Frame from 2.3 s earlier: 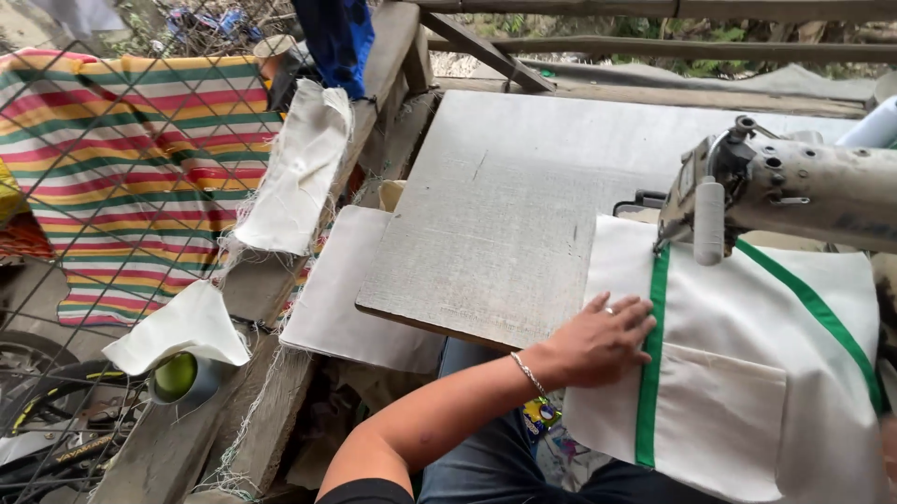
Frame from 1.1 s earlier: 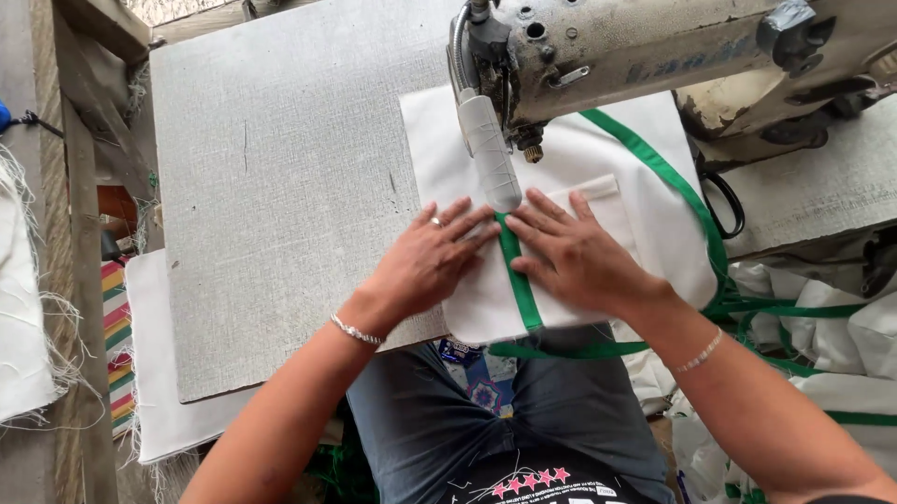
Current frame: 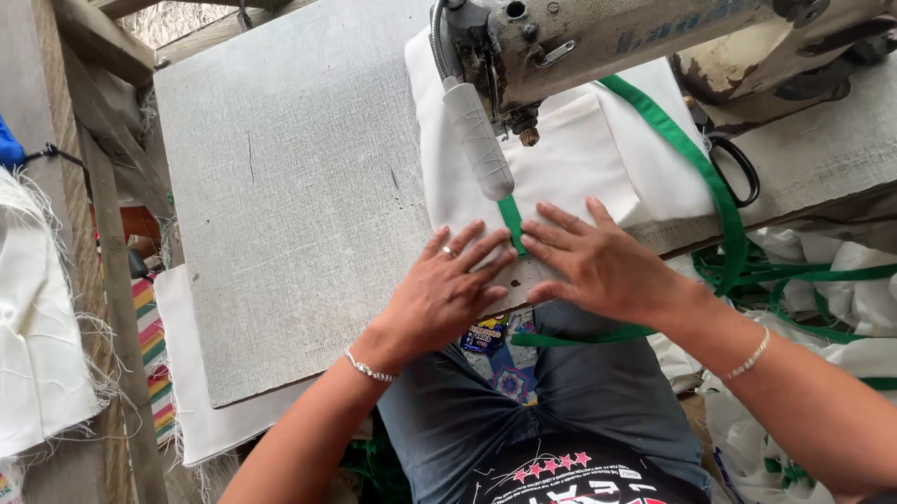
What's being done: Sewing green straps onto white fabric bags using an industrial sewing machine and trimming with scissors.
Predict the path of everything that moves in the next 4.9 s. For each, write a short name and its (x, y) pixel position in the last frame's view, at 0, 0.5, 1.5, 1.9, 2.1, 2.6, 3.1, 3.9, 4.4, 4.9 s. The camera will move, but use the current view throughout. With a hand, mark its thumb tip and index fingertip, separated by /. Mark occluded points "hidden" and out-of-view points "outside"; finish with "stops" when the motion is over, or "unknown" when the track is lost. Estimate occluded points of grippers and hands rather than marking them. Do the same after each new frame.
white fabric bag panel with pocket: (561, 147) (565, 109) (342, 236) (463, 311) (458, 293) (477, 276) (525, 240) (541, 241) stops
green strap: (513, 224) (680, 149) (332, 201) (488, 365) (391, 361) (435, 390) (435, 390) (435, 390) (435, 390) (507, 384)
left hand: (510, 290)/(514, 253) (484, 210)/(477, 167) (444, 252)/(437, 251) (485, 307)/(476, 260) (374, 327)/(343, 336) (465, 285)/(446, 237) (492, 231)/(475, 187) (508, 243)/(480, 187) (510, 239)/(478, 185) (538, 311)/(536, 299)
right hand: (527, 299)/(516, 239) (505, 194)/(498, 153) (552, 236)/(587, 149) (491, 275)/(464, 261) (499, 264)/(499, 218) (503, 270)/(504, 212) (543, 218)/(552, 162) (561, 216)/(565, 155) (559, 213)/(566, 152) (609, 327)/(604, 318)

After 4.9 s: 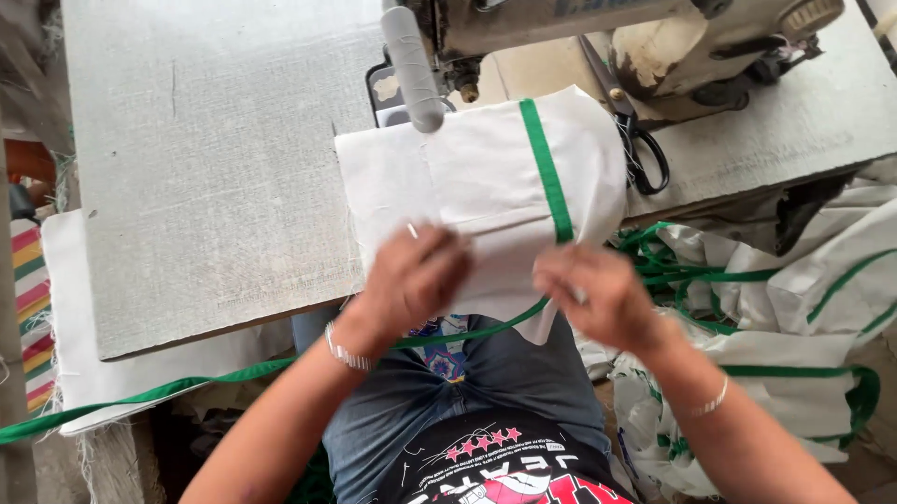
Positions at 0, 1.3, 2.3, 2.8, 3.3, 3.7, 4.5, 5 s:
white fabric bag panel with pocket: (479, 203) (494, 219) (494, 219) (494, 219) (494, 219) (488, 221) stops
green strap: (435, 337) (341, 440) (423, 369) (437, 288) (461, 265) (459, 280) stops
left hand: (469, 264)/(469, 255) (452, 440)/(440, 456) (335, 381)/(296, 376) (362, 217)/(365, 223) (419, 145)/(408, 137) (446, 205)/(421, 154) stops
right hand: (534, 284)/(530, 275) (522, 359)/(498, 342) unknown

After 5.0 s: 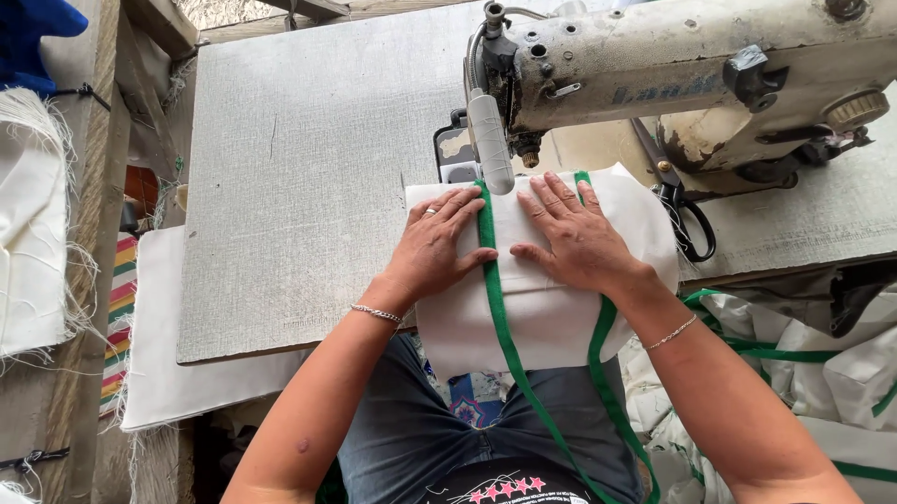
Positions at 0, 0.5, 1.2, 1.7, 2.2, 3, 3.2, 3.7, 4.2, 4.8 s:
white fabric bag panel with pocket: (533, 273) (535, 265) (536, 263) (542, 266) (565, 270) (543, 266) (545, 254) (546, 242) (545, 236) (541, 227)
green strap: (502, 325) (503, 318) (510, 317) (520, 320) (526, 325) (507, 346) (510, 333) (507, 320) (508, 316) (507, 298)
left hand: (497, 255)/(484, 205) (498, 248)/(483, 199) (501, 248)/(483, 198) (504, 236)/(485, 184) (503, 236)/(486, 182) (506, 336)/(512, 325) (507, 335)/(513, 326) (505, 322)/(510, 314) (497, 318)/(506, 314) (491, 316)/(502, 280)
right hand: (511, 250)/(520, 198) (505, 265)/(508, 207) (511, 268)/(511, 202) (511, 253)/(512, 188) (541, 377)/(556, 396) (524, 331)/(512, 309) (512, 324)/(500, 310) (515, 320)/(513, 299) (518, 326)/(504, 300) (521, 329)/(504, 296)

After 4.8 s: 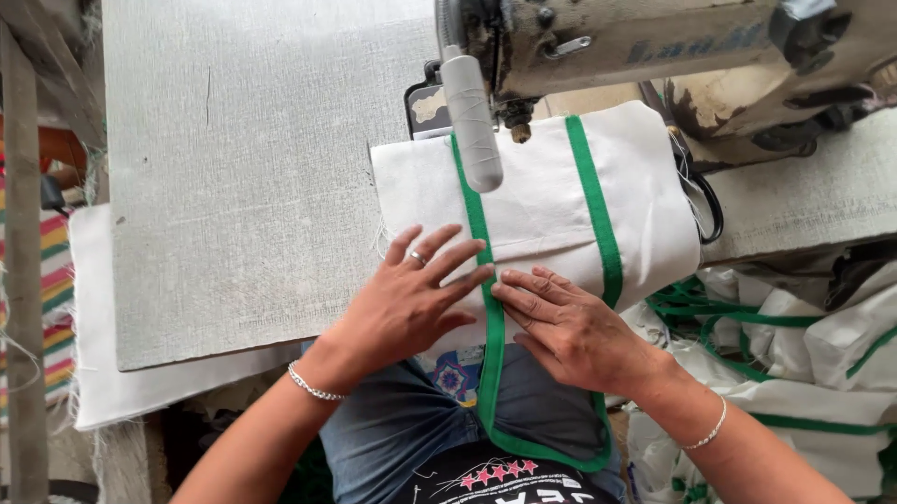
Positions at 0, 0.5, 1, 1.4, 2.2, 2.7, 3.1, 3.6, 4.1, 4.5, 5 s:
white fabric bag panel with pocket: (533, 217) (528, 207) (525, 173) (527, 186) (530, 194) (528, 193) (537, 182) (532, 178) (528, 182) (525, 166) (520, 95)
green strap: (493, 301) (485, 271) (478, 254) (492, 302) (484, 306) (486, 286) (489, 269) (488, 264) (486, 265) (485, 261) (480, 240)
left hand: (475, 320)/(487, 280) (457, 257)/(472, 221) (458, 225)/(466, 190) (470, 311)/(485, 270) (486, 333)/(497, 316) (489, 333)/(503, 315) (472, 301)/(486, 256) (468, 301)/(491, 256) (464, 299)/(489, 252) (457, 277)/(479, 231) (438, 175)/(455, 146)
right hand: (509, 335)/(489, 300) (492, 307)/(479, 241) (479, 283)/(505, 268) (501, 367)/(512, 391) (498, 316)/(483, 282) (510, 322)/(481, 288) (516, 318)/(488, 284) (525, 321)/(489, 286) (523, 322)/(485, 282) (530, 305)/(481, 262) (488, 230)/(474, 207)

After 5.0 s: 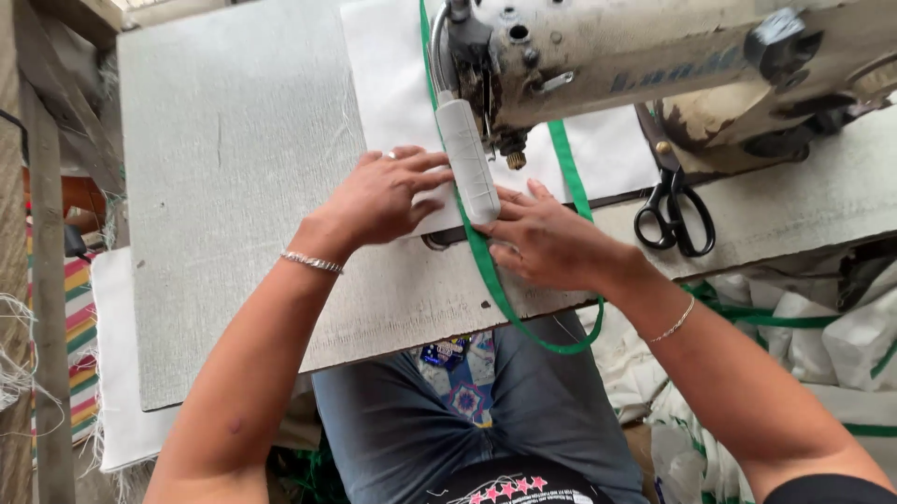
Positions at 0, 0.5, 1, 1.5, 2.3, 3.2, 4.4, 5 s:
white fabric bag panel with pocket: (512, 119) (375, 158) (401, 273) (425, 280) (429, 296) (428, 293) (417, 222) (386, 119)
green strap: (484, 259) (447, 193) (457, 235) (475, 249) (475, 259) (477, 258) (465, 210) (418, 54)
left hand: (439, 200)/(453, 171) (409, 211)/(404, 182) (454, 282)/(456, 235) (468, 235)/(464, 190) (470, 250)/(452, 196) (470, 251)/(457, 195) (478, 354)/(486, 317) (452, 231)/(464, 201)
right hand: (491, 250)/(475, 228) (558, 470)/(534, 430) (524, 374)/(508, 340) (486, 326)/(479, 280) (492, 329)/(482, 289) (494, 327)/(483, 287) (500, 335)/(486, 307) (471, 232)/(475, 214)

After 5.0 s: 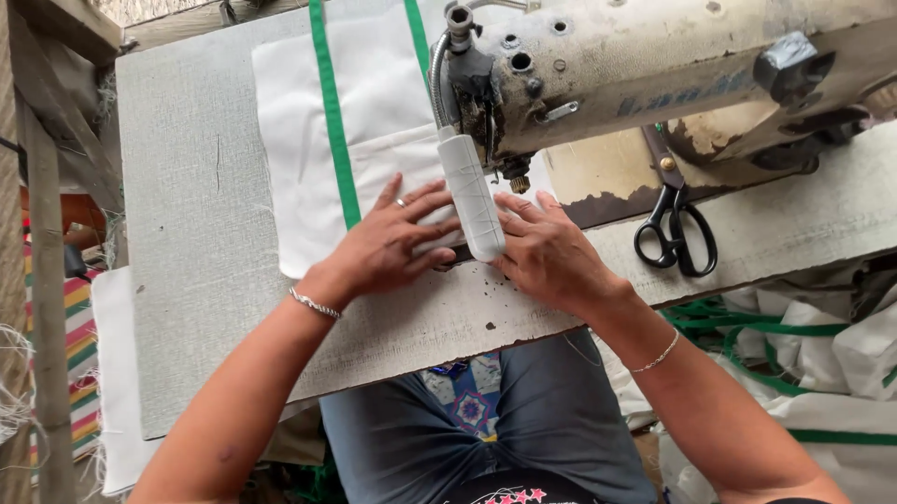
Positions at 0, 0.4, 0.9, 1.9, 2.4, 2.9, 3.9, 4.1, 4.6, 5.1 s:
white fabric bag panel with pocket: (392, 143) (372, 99) (236, 256) (331, 414) (391, 374) (393, 360) (326, 323) (340, 297) (359, 374) (450, 326)
green strap: (425, 77) (422, 67) (210, 193) (391, 467) (440, 424) (357, 346) (370, 292) (400, 266) (410, 331) (496, 303)
black-handled scissors: (673, 193) (671, 192) (684, 241) (531, 348) (684, 207) (700, 203) stops
left hand: (461, 255)/(472, 224) (438, 191)/(456, 168) (357, 196)/(349, 185) (387, 391)/(368, 321) (443, 346)/(442, 266) (237, 270)/(246, 270) (364, 184)/(372, 178) (401, 189)/(423, 179) (423, 314)/(408, 250) (500, 262)/(469, 179)
right hand: (481, 256)/(484, 237) (648, 239)/(660, 215) (697, 292)/(704, 250) (537, 389)/(540, 327) (680, 266)/(697, 213) (458, 352)/(444, 304) (392, 405)/(398, 355) (461, 346)/(456, 297) (488, 208)/(496, 207) (527, 203)/(529, 183)

